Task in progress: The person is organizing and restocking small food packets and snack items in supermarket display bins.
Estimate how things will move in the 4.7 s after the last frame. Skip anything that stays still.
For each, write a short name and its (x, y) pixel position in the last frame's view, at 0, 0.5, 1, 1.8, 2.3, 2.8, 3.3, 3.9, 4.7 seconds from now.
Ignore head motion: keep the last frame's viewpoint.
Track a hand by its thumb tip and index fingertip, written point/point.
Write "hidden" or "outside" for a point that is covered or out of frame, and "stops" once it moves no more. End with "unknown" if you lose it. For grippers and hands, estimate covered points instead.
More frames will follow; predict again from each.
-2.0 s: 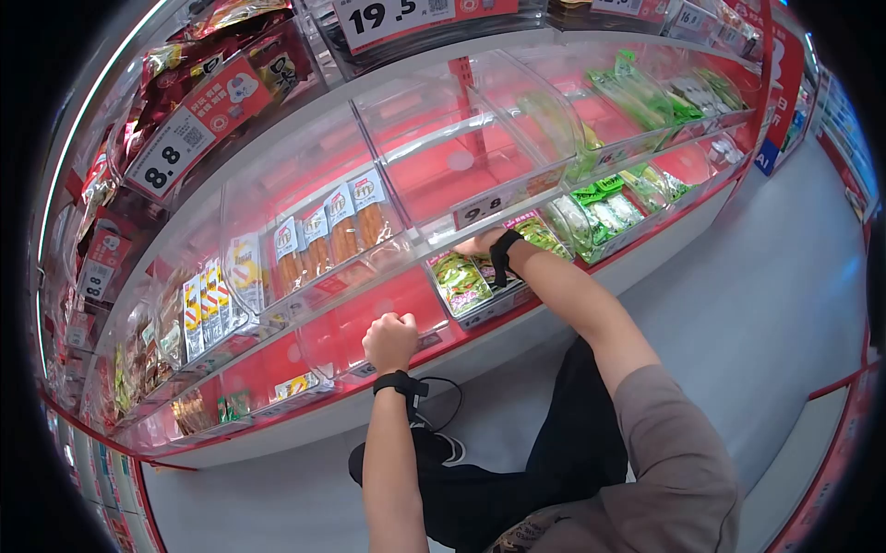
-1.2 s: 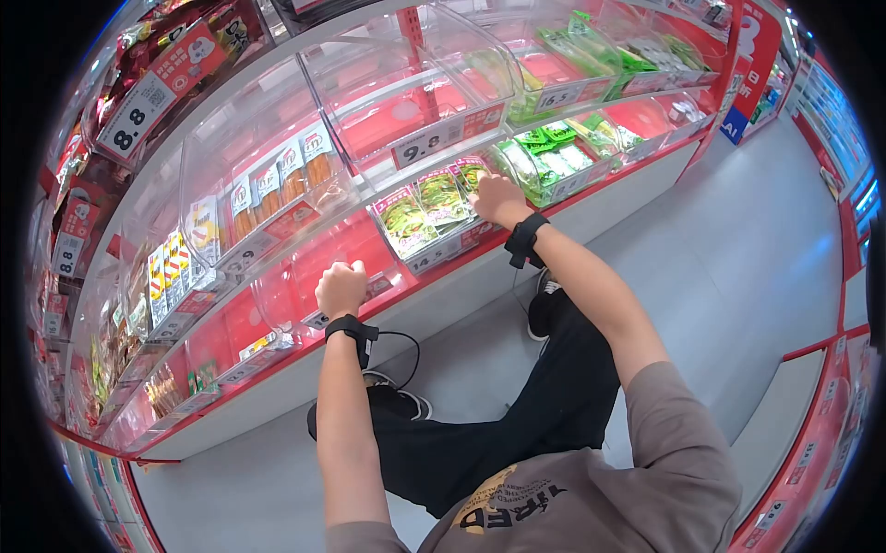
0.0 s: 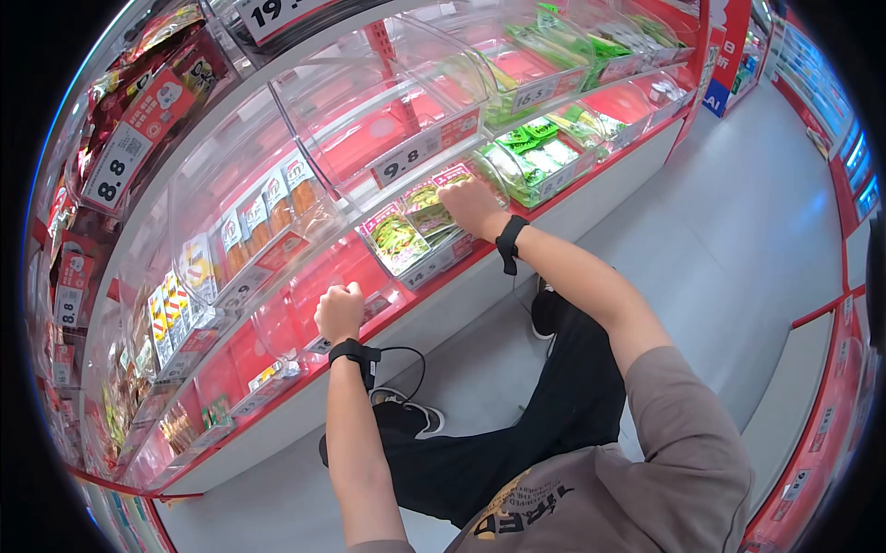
green vegetable snack packet with pink header: hidden hidden hidden hidden (445, 234) (420, 248) (429, 264) (429, 259) (460, 196)
left hand: (349, 286)/(345, 295) (348, 286)/(345, 294) (348, 286)/(346, 296) (349, 285)/(345, 294) (352, 286)/(348, 298) (352, 284)/(348, 295) (408, 267)/(412, 260) (405, 268)/(390, 253) (422, 196)/(410, 187)
right hand: (451, 203)/(452, 205) (444, 197)/(446, 198) (437, 184)/(439, 178) (462, 208)/(442, 193) (486, 231)/(465, 217) (448, 241)/(432, 229) (457, 256)/(440, 243) (456, 269)/(445, 227) (459, 218)/(475, 189)

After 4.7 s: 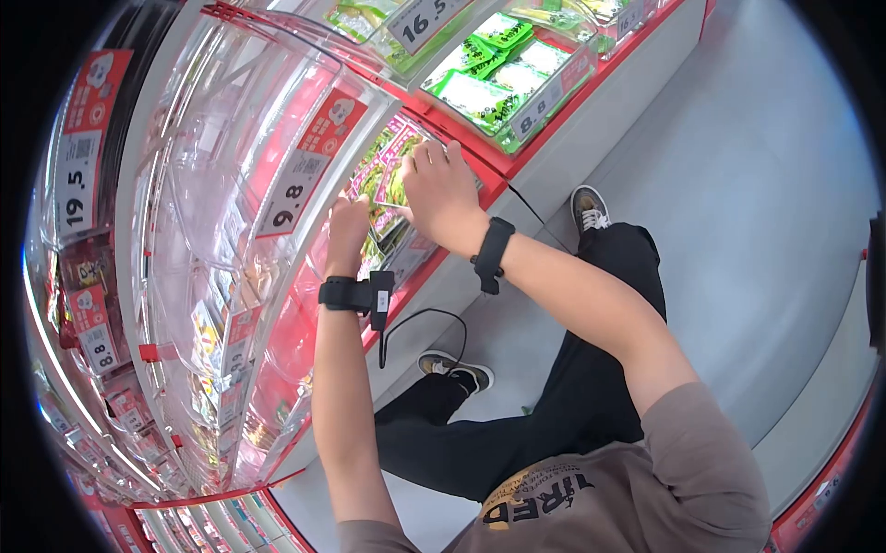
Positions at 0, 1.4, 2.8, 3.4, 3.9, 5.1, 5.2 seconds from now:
green vegetable snack packet with pink header: (401, 180) (401, 161) stops
left hand: (361, 195)/(351, 182) (350, 182)/(347, 180) (316, 214)/(303, 207) (300, 196)/(302, 191) (305, 191)/(306, 189) (333, 181)/(321, 177) (334, 183)/(322, 176)

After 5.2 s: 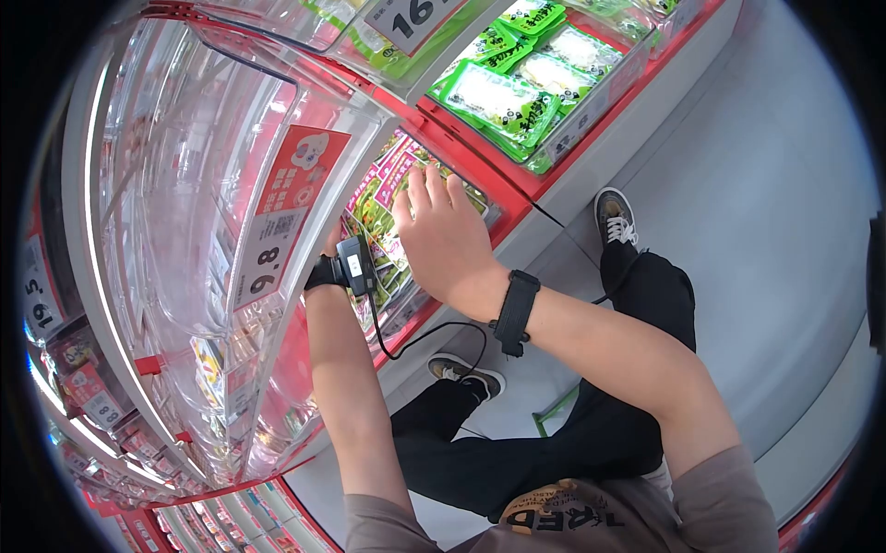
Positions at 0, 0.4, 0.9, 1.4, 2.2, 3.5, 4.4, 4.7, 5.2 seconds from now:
green vegetable snack packet with pink header: (410, 188) (410, 189) (410, 189) (410, 189) (411, 189) (410, 186) (395, 260) (423, 293) (454, 304)
stack of green and pink snack packets: hidden hidden hidden hidden hidden (367, 225) (357, 293) (361, 340) (363, 384)
left hand: (329, 194)/(315, 186) (330, 192)/(319, 186) (324, 192)/(313, 185) (325, 188)/(315, 181) (323, 188)/(312, 180) (294, 191)/(310, 169) (383, 345)/(360, 316) (389, 410)/(376, 360) (392, 414)/(389, 367)
right hand: (419, 224)/(412, 190) (419, 226)/(411, 191) (418, 226)/(412, 192) (417, 229)/(409, 193) (416, 230)/(409, 193) (413, 231)/(411, 193) (382, 327)/(412, 299) (388, 382)/(373, 333) (406, 409)/(379, 360)

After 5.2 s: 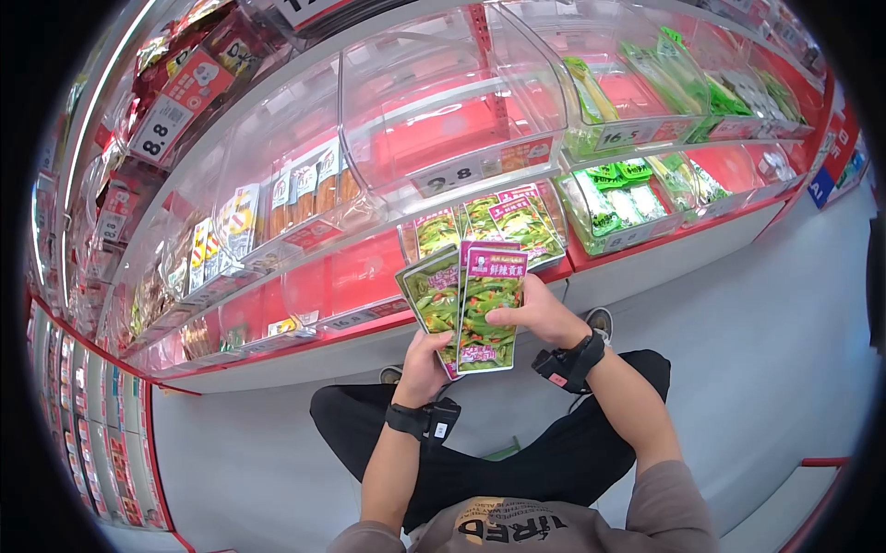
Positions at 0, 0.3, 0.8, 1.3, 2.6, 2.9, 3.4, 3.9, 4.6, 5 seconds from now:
green vegetable snack packet with pink header: (490, 307) (513, 281) (532, 224) (532, 224) (532, 224) (520, 237) (517, 227) stops
stack of green and pink snack packets: (435, 301) (434, 309) (445, 330) (478, 376) (493, 234) (488, 209) (466, 209) hidden hidden hidden
left hand: (448, 332)/(458, 302) (432, 325)/(437, 302) (436, 334)/(450, 327) (487, 387)/(507, 361) (466, 241)/(470, 232) (461, 210)/(467, 201) (443, 173)/(443, 166) (454, 186)/(455, 170) (462, 188)/(462, 176) (469, 197)/(458, 190)
right hand: (488, 318)/(475, 284) (508, 289)/(500, 253) (498, 341)/(475, 321) (489, 362)/(464, 342) (539, 234)/(546, 215) (550, 232)/(557, 208) (546, 228)/(554, 207) (530, 233)/(538, 208) (525, 238)/(527, 218) (531, 240)/(532, 226)

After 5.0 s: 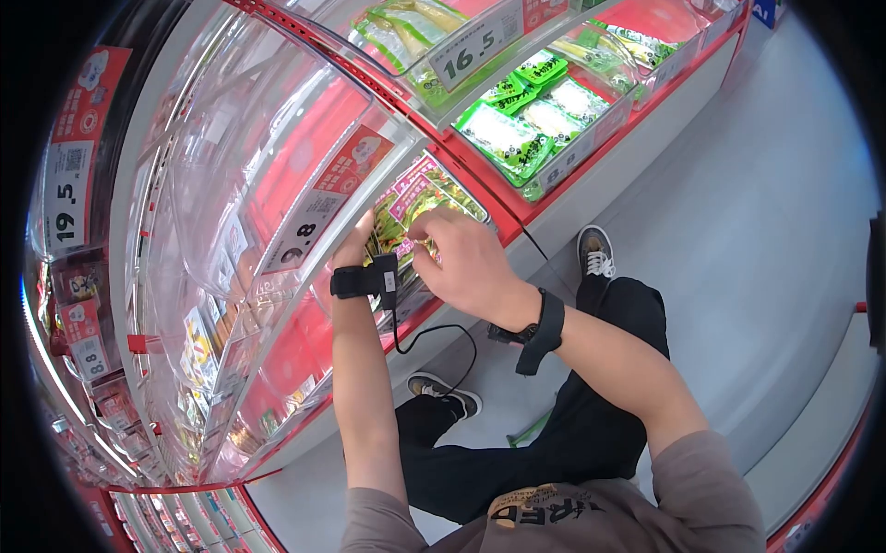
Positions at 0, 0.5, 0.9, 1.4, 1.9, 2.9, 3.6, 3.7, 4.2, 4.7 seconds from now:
green vegetable snack packet with pink header: (424, 216) (426, 216) (423, 217) (421, 214) (422, 213) (418, 216) (421, 216) (422, 215) (429, 220) (432, 231)
left hand: (370, 206)/(359, 202) (369, 192)/(354, 190) (352, 199)/(335, 195) (352, 197)/(338, 196) (369, 186)/(358, 182) (344, 203)/(335, 195) (368, 199)/(352, 193) (380, 191)/(370, 185) (426, 160)/(418, 152) (418, 138)/(410, 140)
right hand: (425, 252)/(420, 232) (439, 270)/(443, 233) (442, 271)/(446, 234) (443, 270)/(447, 234) (443, 272)/(445, 234) (440, 273)/(442, 237) (436, 271)/(437, 235) (436, 271)/(438, 234) (438, 271)/(440, 233) (436, 268)/(445, 235)

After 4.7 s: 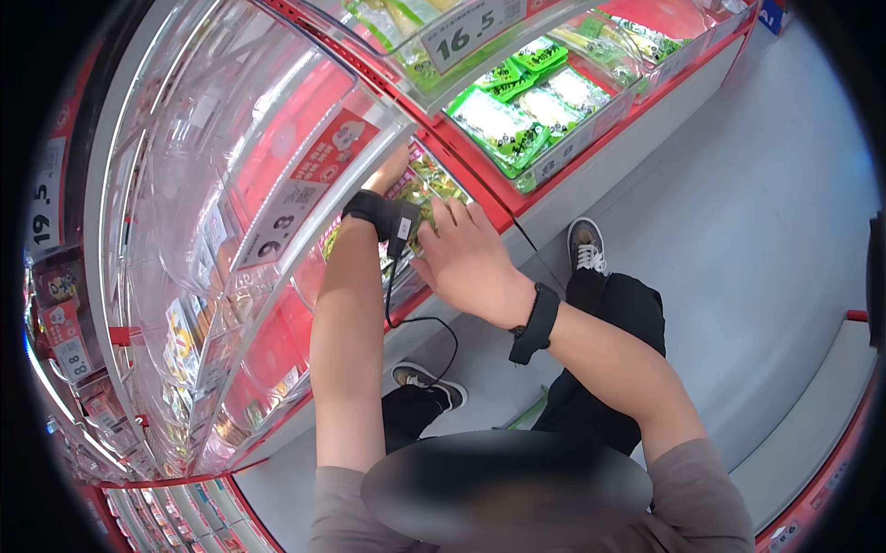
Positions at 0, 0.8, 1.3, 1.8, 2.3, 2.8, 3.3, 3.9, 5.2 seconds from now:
green vegetable snack packet with pink header: (419, 221) (417, 207) (413, 205) (406, 205) (404, 205) (403, 209) (409, 201) (412, 192) (412, 190)
left hand: (408, 123)/(399, 125) (388, 133)/(380, 131) (394, 130)/(383, 127) (358, 165)/(343, 159) (370, 178)/(351, 167) (382, 199)/(356, 179) (376, 213)/(360, 187) (372, 178)/(363, 179) (380, 241)/(348, 227)
right hand: (422, 262)/(433, 228) (423, 262)/(436, 231) (419, 258)/(430, 221) (417, 251)/(430, 225) (416, 247)/(426, 212) (419, 254)/(424, 218) (400, 274)/(404, 238) (405, 259)/(417, 215) (413, 243)/(423, 198)

